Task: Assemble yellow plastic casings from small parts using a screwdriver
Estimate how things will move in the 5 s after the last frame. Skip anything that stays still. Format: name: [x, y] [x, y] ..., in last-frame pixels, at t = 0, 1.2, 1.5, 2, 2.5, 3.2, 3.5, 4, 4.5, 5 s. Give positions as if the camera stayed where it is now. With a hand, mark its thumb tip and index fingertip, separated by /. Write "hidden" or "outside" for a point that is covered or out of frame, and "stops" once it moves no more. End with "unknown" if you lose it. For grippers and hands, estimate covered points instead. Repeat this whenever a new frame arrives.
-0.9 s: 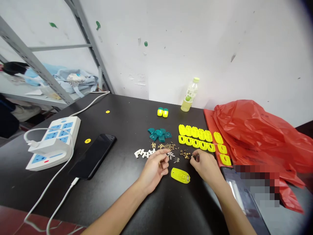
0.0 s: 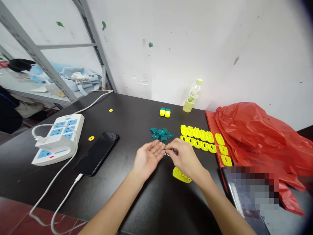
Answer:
yellow oval plastic casing: [181, 175] [181, 175] [181, 175] [185, 175] [185, 175] [187, 175] [188, 175] [188, 175] [187, 173] [185, 174]
purple-handled screwdriver: [174, 151] [164, 138] [172, 140] [209, 162] [209, 166] [201, 175] [204, 175] [206, 174] [202, 171] [204, 167]
left hand: [154, 144]/[157, 142] [141, 136]/[143, 133] [162, 155]/[165, 153] [193, 185]/[196, 175] [191, 183]/[190, 175] [189, 179]/[192, 175] [190, 180]/[192, 174] [190, 178]/[193, 178] [190, 177]/[192, 178] [190, 177]/[193, 175]
right hand: [169, 151]/[164, 153] [162, 141]/[161, 145] [170, 141]/[169, 143] [212, 152]/[208, 156] [214, 158]/[209, 164] [201, 178]/[206, 170] [206, 182]/[209, 174] [203, 176]/[205, 170] [203, 176]/[201, 165] [206, 173]/[204, 161]

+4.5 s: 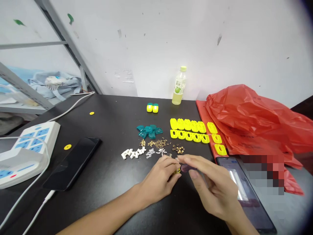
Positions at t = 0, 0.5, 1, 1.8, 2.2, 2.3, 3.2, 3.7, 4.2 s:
purple-handled screwdriver: [186, 168] [189, 163] [188, 163] [188, 163] [186, 166] [186, 163] [187, 163] [193, 158] [187, 161]
left hand: [180, 175]/[182, 176] [180, 175]/[183, 172] [179, 175]/[183, 169] [179, 174]/[182, 175] [179, 175]/[182, 176] [179, 175]/[182, 175] [179, 176]/[182, 174] [176, 173]/[179, 178] [170, 161]/[172, 166]
right hand: [190, 172]/[184, 160] [193, 168]/[187, 155] [193, 166]/[189, 153] [194, 167]/[189, 155] [192, 170]/[188, 158] [193, 168]/[189, 155] [194, 165]/[191, 153] [200, 155]/[201, 143] [192, 160]/[190, 149]

